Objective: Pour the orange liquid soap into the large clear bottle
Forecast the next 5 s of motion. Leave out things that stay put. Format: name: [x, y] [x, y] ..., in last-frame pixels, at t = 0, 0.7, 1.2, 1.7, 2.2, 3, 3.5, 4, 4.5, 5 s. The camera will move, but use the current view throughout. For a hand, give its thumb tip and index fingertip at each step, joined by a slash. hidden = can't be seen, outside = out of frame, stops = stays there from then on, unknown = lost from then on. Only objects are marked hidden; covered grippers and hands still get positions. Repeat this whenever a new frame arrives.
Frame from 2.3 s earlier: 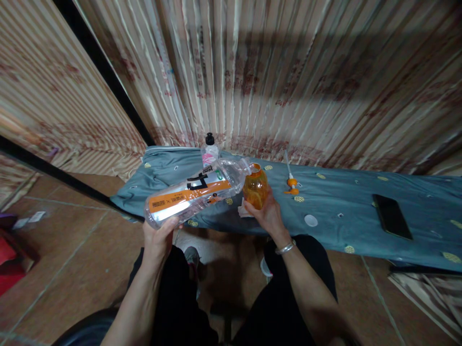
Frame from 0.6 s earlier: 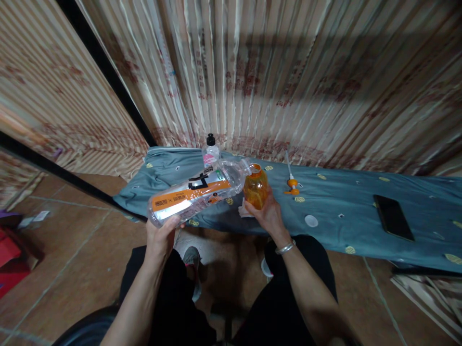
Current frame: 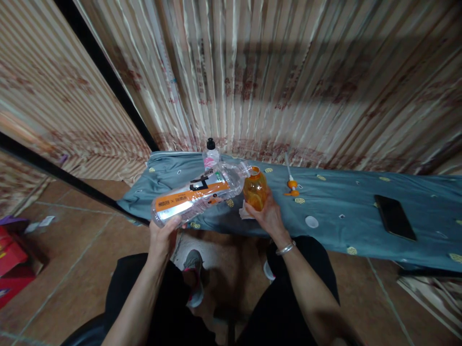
large clear bottle with orange label: [199, 194] [200, 191] [202, 195] [202, 196] [201, 196] [202, 195] [202, 196] [203, 195] [203, 194] [209, 192]
small orange soap bottle: [255, 188] [256, 188] [259, 190] [260, 190] [259, 190] [260, 189] [260, 189] [261, 189] [260, 188] [264, 186]

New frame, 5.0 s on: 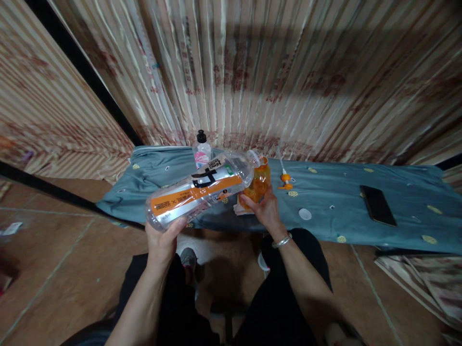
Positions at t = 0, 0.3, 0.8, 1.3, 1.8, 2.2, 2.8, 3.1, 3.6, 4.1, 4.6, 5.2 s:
left hand: [184, 215]/[175, 200] [187, 214]/[177, 199] [186, 215]/[172, 197] [184, 214]/[165, 193] [182, 214]/[165, 195] [184, 214]/[165, 194] [184, 215]/[166, 194] [185, 215]/[164, 194] stops

